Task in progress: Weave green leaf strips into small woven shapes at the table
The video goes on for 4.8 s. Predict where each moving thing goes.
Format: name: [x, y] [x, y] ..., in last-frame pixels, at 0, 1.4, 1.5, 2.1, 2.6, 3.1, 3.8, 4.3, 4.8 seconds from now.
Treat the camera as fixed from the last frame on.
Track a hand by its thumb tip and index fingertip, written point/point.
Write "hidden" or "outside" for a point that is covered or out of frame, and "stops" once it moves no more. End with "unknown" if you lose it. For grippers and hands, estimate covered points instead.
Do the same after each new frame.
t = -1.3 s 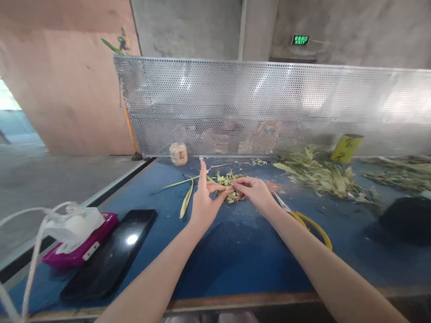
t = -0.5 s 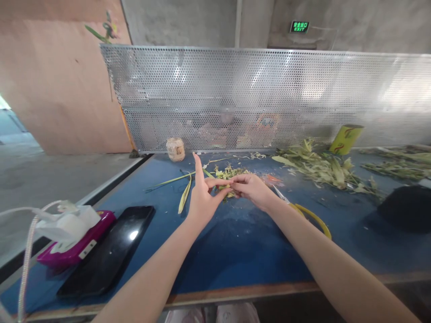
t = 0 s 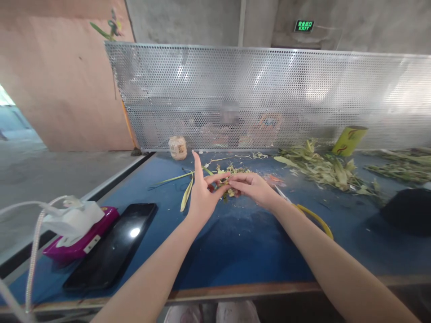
left hand: [230, 184]/[194, 154] [224, 188]/[215, 159] [227, 191]/[218, 161] [222, 174]/[205, 158] [232, 187]/[210, 166] [231, 189]/[205, 168] [226, 181]/[200, 160] stops
right hand: [229, 184]/[226, 186] [232, 186]/[232, 189] [232, 187]/[232, 191] [231, 183]/[231, 185] [231, 184]/[229, 187] [231, 186]/[228, 190] [234, 184]/[226, 181] [237, 187]/[232, 186] [238, 185]/[237, 187]

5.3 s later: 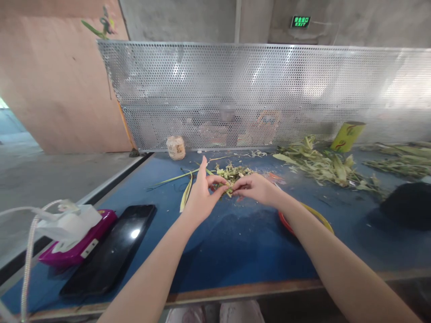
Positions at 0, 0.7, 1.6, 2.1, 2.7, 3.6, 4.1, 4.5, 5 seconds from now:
small woven green leaf piece: [228, 188] [222, 183] [225, 185] [223, 185] [220, 182] [225, 189] [225, 189] [223, 192] [228, 188]
left hand: [227, 186]/[204, 156] [221, 180]/[198, 156] [223, 181]/[204, 157] [222, 180]/[199, 157] [220, 177]/[200, 156] [226, 182]/[210, 161] [226, 183]/[212, 164] [227, 183]/[211, 162] [228, 187]/[212, 157]
right hand: [236, 194]/[231, 195] [234, 184]/[226, 174] [234, 186]/[232, 190] [233, 190]/[231, 192] [236, 184]/[232, 183] [235, 180]/[234, 182] [236, 178]/[233, 179] [233, 188]/[230, 177] [235, 192]/[226, 182]

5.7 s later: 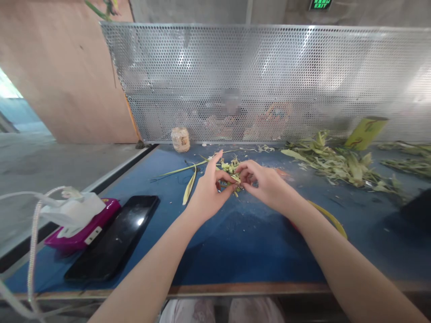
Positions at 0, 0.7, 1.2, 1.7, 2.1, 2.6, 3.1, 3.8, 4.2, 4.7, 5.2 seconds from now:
small woven green leaf piece: [236, 181] [227, 185] [228, 181] [233, 180] [231, 179] [227, 179] [230, 179] [229, 178] [229, 184] [228, 173] [231, 178]
left hand: [235, 185]/[223, 152] [231, 175]/[216, 157] [230, 173]/[215, 148] [233, 175]/[216, 148] [231, 175]/[217, 150] [229, 173]/[214, 149] [232, 176]/[217, 150] [232, 176]/[216, 150] [233, 174]/[223, 152] [232, 175]/[211, 140] [237, 182]/[217, 139]
right hand: [245, 184]/[236, 175] [246, 176]/[240, 166] [256, 167]/[255, 161] [238, 181]/[239, 187] [242, 176]/[239, 178] [240, 173]/[238, 173] [240, 179]/[240, 182] [243, 175]/[243, 178] [239, 178]/[239, 180] [241, 182]/[245, 183] [242, 184]/[247, 182]

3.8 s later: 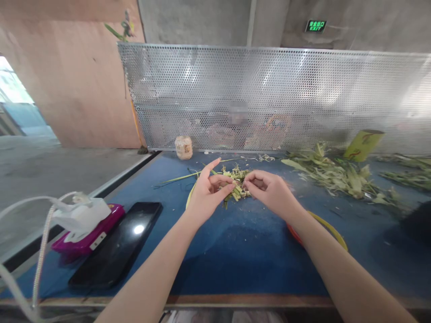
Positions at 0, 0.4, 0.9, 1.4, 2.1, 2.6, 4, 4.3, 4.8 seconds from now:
small woven green leaf piece: [232, 188] [232, 193] [232, 183] [234, 188] [238, 194] [231, 188] [242, 204] [246, 193] [249, 194]
left hand: [235, 185]/[220, 160] [237, 184]/[226, 162] [236, 185]/[217, 151] [241, 191]/[223, 151] [239, 196]/[240, 160] [237, 191]/[224, 156] [243, 190]/[229, 159] [240, 188]/[223, 150] [239, 199]/[224, 154]
right hand: [245, 184]/[245, 187] [242, 187]/[241, 190] [244, 191]/[248, 193] [245, 193]/[249, 191] [244, 198]/[245, 191] [245, 191]/[248, 190] [244, 203]/[244, 199] [248, 194]/[251, 189] [248, 199]/[251, 195]

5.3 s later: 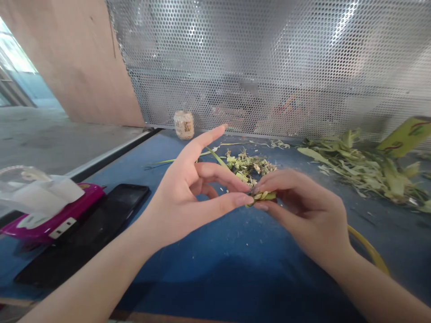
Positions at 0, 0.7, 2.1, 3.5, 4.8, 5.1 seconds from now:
small woven green leaf piece: [260, 196] [254, 202] [259, 207] [261, 206] [257, 205] [254, 206]
left hand: [243, 197]/[224, 127] [242, 192]/[224, 129] [245, 195]/[225, 120] [248, 208]/[248, 128] [245, 207]/[269, 181] [242, 207]/[257, 122]
right hand: [257, 201]/[261, 197] [254, 207]/[258, 200] [261, 213]/[267, 205] [255, 208]/[262, 207] [268, 204]/[267, 220] [264, 207]/[263, 223]

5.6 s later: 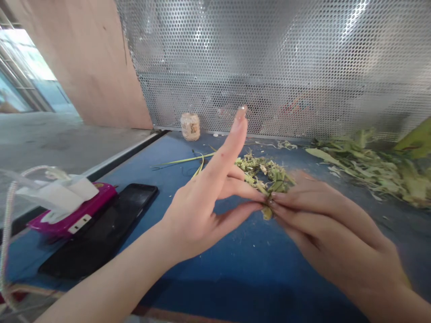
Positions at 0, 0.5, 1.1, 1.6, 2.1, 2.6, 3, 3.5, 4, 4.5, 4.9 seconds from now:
small woven green leaf piece: [267, 207] [268, 205] [271, 204] [268, 200] [270, 200] [269, 204] [267, 208] [266, 208] [259, 204] [271, 201] [272, 212]
left hand: [258, 209]/[268, 114] [258, 210]/[245, 111] [257, 199]/[226, 136] [254, 202]/[259, 136] [256, 200]/[251, 129] [260, 205]/[242, 117] [258, 206]/[246, 104] [257, 211]/[242, 107] [254, 202]/[260, 131] [251, 194]/[241, 104] unknown
right hand: [281, 217]/[271, 222] [278, 213]/[270, 222] [280, 213]/[280, 219] [277, 209]/[281, 218] [279, 204]/[283, 218] [278, 207]/[282, 221] [273, 210]/[276, 225] [273, 211]/[272, 222] [269, 210]/[271, 225] [282, 207]/[286, 223] [278, 218]/[281, 226]

